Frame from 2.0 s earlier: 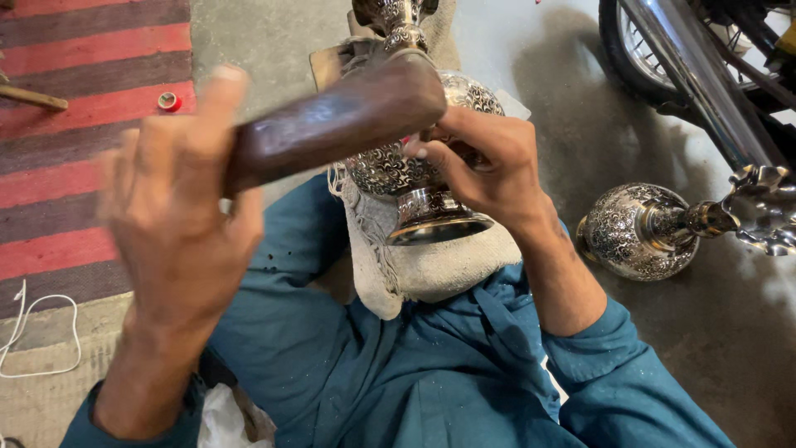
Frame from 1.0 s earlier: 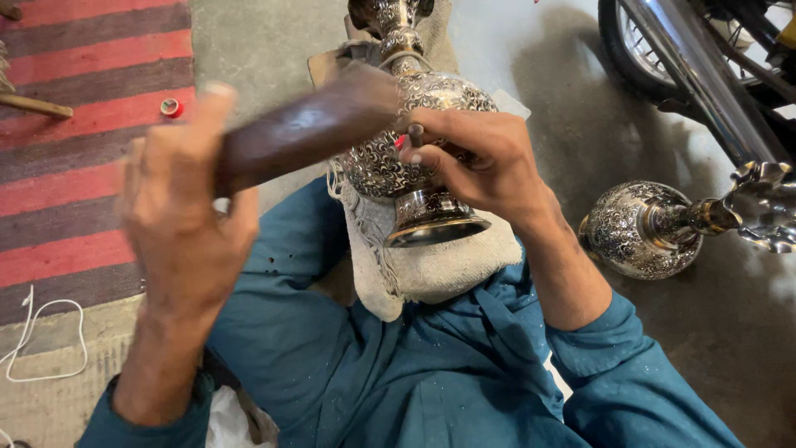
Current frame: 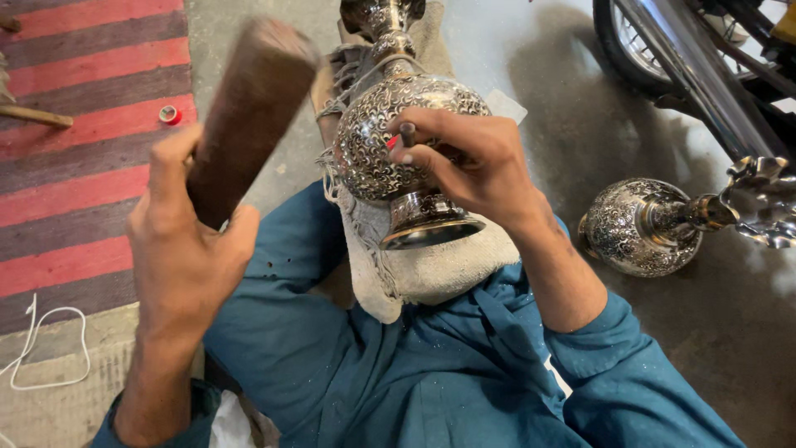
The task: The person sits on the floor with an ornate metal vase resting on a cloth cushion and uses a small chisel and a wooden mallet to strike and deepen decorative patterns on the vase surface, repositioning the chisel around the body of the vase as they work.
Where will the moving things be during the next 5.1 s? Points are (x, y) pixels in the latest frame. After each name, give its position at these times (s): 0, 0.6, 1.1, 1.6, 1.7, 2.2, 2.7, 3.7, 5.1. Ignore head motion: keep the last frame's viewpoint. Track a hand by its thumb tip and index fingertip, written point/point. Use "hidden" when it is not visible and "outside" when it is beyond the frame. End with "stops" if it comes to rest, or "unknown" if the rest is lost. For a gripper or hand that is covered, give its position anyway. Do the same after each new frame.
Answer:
dark wooden mallet stick: (239, 143) (265, 152) (262, 190) (299, 278) (293, 278) (305, 263) (319, 217) (278, 223) (286, 202)
small metal chisel: (408, 136) (406, 134) (482, 92) (447, 132) (433, 144) (409, 155) (410, 148) (403, 147) (396, 142)
left hand: (242, 195)/(202, 129) (232, 183)/(220, 109) (251, 242)/(230, 182) (334, 309)/(311, 293) (337, 305)/(307, 287) (328, 286)/(278, 249) (301, 256)/(272, 204) (280, 237)/(249, 201) (281, 242)/(246, 189)
right hand: (404, 150)/(396, 121) (405, 150)/(393, 116) (464, 103)/(461, 79) (438, 151)/(433, 125) (428, 162)/(417, 141) (411, 171)/(392, 149) (415, 167)/(397, 145) (413, 165)/(391, 143) (405, 164)/(385, 140)

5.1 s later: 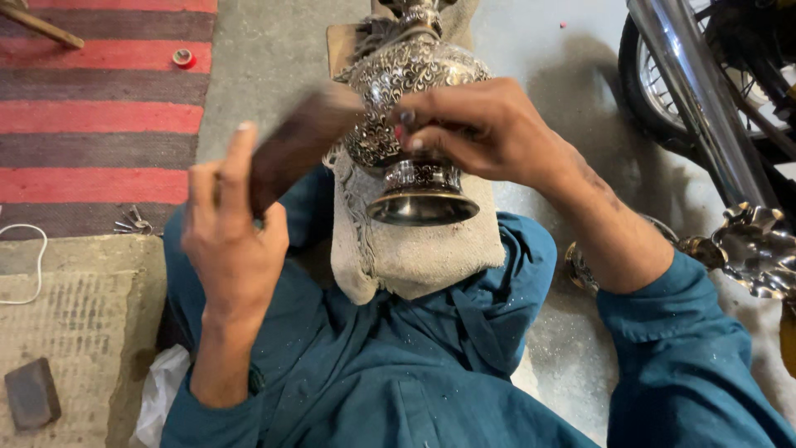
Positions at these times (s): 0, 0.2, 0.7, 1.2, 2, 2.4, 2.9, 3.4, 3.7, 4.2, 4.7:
dark wooden mallet stick: (284, 162) (274, 180) (296, 171) (282, 172) (255, 150) (280, 168) (266, 219) (283, 169) (300, 154) (313, 125) (262, 138)
small metal chisel: (407, 122) (404, 125) (407, 131) (404, 127) (402, 123) (418, 112) (448, 116) (456, 118) (450, 123) stops
left hand: (269, 203)/(245, 136) (291, 217)/(244, 154) (284, 211)/(249, 150) (254, 189)/(242, 134) (261, 199)/(220, 134) (255, 206)/(239, 155) (324, 241)/(291, 207) (291, 221)/(249, 143) (281, 207)/(257, 118) (271, 162)/(269, 83) (261, 141)/(280, 78)
right hand: (411, 146)/(396, 117) (410, 146)/(398, 113) (410, 150)/(396, 118) (412, 150)/(393, 116) (407, 147)/(391, 112) (427, 124)/(421, 97) (437, 127)/(435, 98) (440, 127)/(441, 107) (435, 131)/(435, 109) (432, 135)/(431, 106) (431, 138)/(429, 119)

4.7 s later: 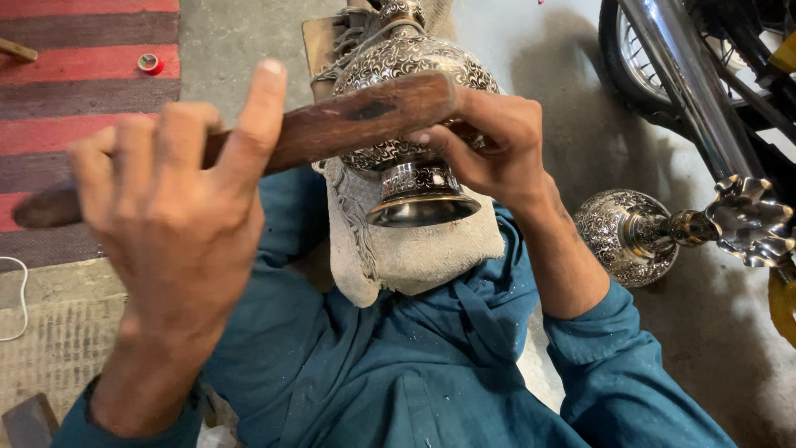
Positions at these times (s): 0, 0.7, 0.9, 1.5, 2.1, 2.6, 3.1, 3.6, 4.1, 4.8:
dark wooden mallet stick: (249, 149) (290, 117) (294, 132) (283, 113) (301, 119) (273, 100) (235, 135) (288, 118) (247, 151) (274, 233)
small metal chisel: (434, 118) (434, 117) (434, 115) (436, 110) (435, 110) (434, 109) (436, 105) (440, 114) (453, 86) (442, 126)
left hand: (247, 152)/(262, 87) (241, 147)/(266, 79) (240, 152)/(256, 78) (251, 165)/(239, 59) (213, 146)/(250, 66) (238, 145)/(240, 45) (222, 143)/(249, 63) (254, 184)/(247, 63) (229, 170)/(242, 96) (306, 267)/(250, 213)
right hand: (421, 133)/(418, 113) (424, 126)/(423, 101) (425, 128)/(421, 109) (423, 118)/(424, 96) (420, 123)/(423, 102) (417, 122)/(424, 99) (424, 118)/(425, 90) (423, 122)/(427, 97) (448, 95)/(447, 72) (425, 134)/(423, 120)

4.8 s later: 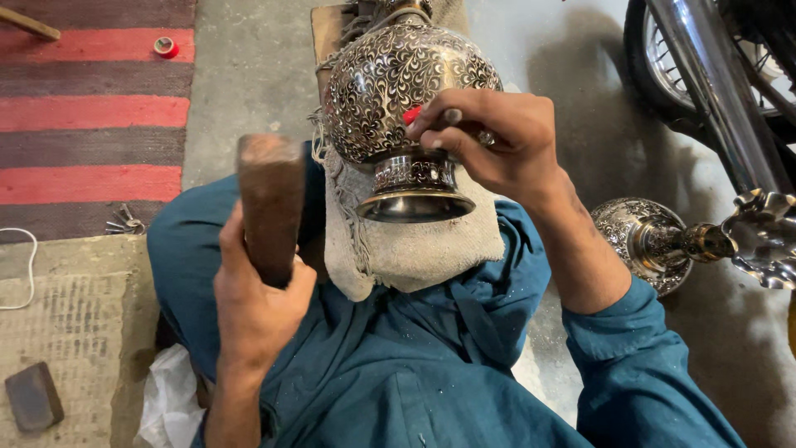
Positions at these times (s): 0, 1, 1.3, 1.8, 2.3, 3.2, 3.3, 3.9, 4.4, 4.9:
dark wooden mallet stick: (272, 221) (296, 161) (296, 143) (298, 149) (266, 157) (270, 147) (255, 157) (273, 157) (298, 154) (244, 205)
small metal chisel: (445, 121) (426, 122) (421, 122) hidden hidden (411, 120) (409, 127) (426, 103) (420, 119) (513, 47)
left hand: (304, 257)/(249, 200) (259, 171)/(261, 103) (238, 160)/(271, 104) (219, 147)/(253, 87) (228, 162)/(236, 106) (261, 200)/(221, 123) (259, 192)/(228, 121) (278, 209)/(233, 132) (253, 183)/(246, 117) (278, 232)/(231, 180)
right hand: (428, 129)/(426, 114) (421, 138)/(423, 122) (416, 141)/(414, 118) (413, 141)/(412, 123) (410, 144)/(407, 126) (404, 138)/(399, 114) (405, 140)/(399, 118) (418, 122)/(412, 95) (408, 134)/(409, 108) (480, 71)/(479, 46)

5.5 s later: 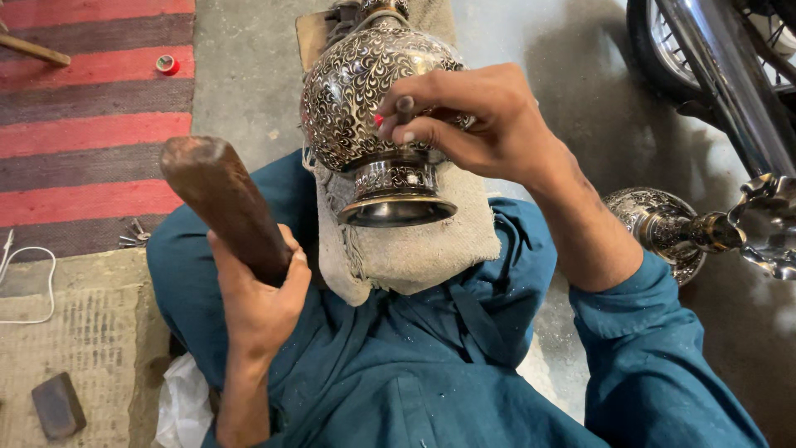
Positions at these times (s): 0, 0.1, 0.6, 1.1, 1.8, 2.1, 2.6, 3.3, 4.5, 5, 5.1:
dark wooden mallet stick: (239, 221) (245, 224) (229, 179) (281, 156) (252, 156) (249, 145) (232, 154) (195, 139) (219, 149) (235, 151) (254, 153)
small metal chisel: (404, 113) (399, 114) (394, 119) (390, 117) (384, 114) (381, 113) (375, 112) (373, 110) (392, 111) (385, 109) (384, 110)
left hand: (300, 252)/(259, 220) (296, 253)/(251, 219) (258, 215)/(188, 156) (235, 189)/(207, 124) (211, 185)/(202, 107) (207, 172)/(200, 100) (213, 175)/(191, 101) (213, 165)/(201, 97) (246, 205)/(174, 138) (222, 185)/(189, 103) (216, 179)/(189, 101)
right hand: (398, 129)/(390, 103) (397, 132)/(388, 106) (398, 135)/(392, 112) (398, 138)/(394, 119) (393, 136)/(375, 110) (389, 134)/(372, 108) (386, 132)/(374, 107) (383, 130)/(364, 105) (393, 133)/(383, 99) (394, 131)/(376, 97) (393, 133)/(376, 97)

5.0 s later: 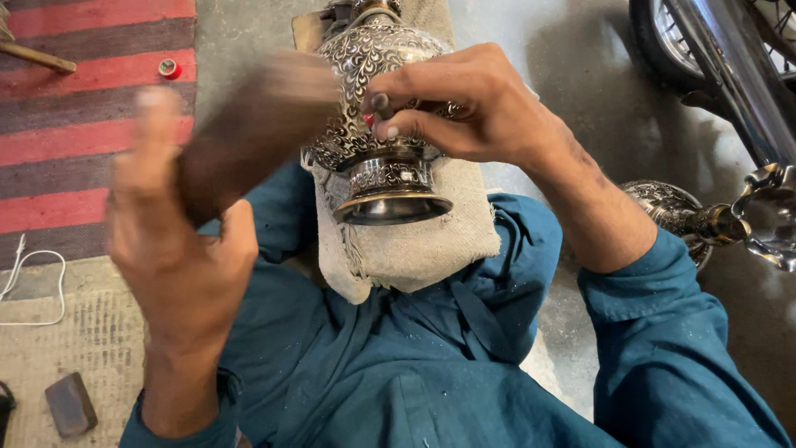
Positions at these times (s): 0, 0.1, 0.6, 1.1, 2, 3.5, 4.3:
dark wooden mallet stick: (234, 152) (253, 154) (223, 150) (228, 149) (190, 152) (246, 146) (199, 141)
small metal chisel: (382, 107) (381, 108) (385, 104) (406, 79) (376, 102) (367, 98) (362, 101)
left hand: (223, 186)/(187, 106) (217, 181)/(187, 104) (231, 206)/(176, 126) (226, 193)/(177, 112) (244, 205)/(191, 142) (216, 178)/(189, 113) (222, 196)/(185, 119)
right hand: (391, 129)/(373, 95) (391, 131)/(373, 95) (386, 128)/(375, 92) (392, 108)/(385, 78) (386, 125)/(373, 92) (378, 127)/(355, 90) (374, 132)/(355, 92)

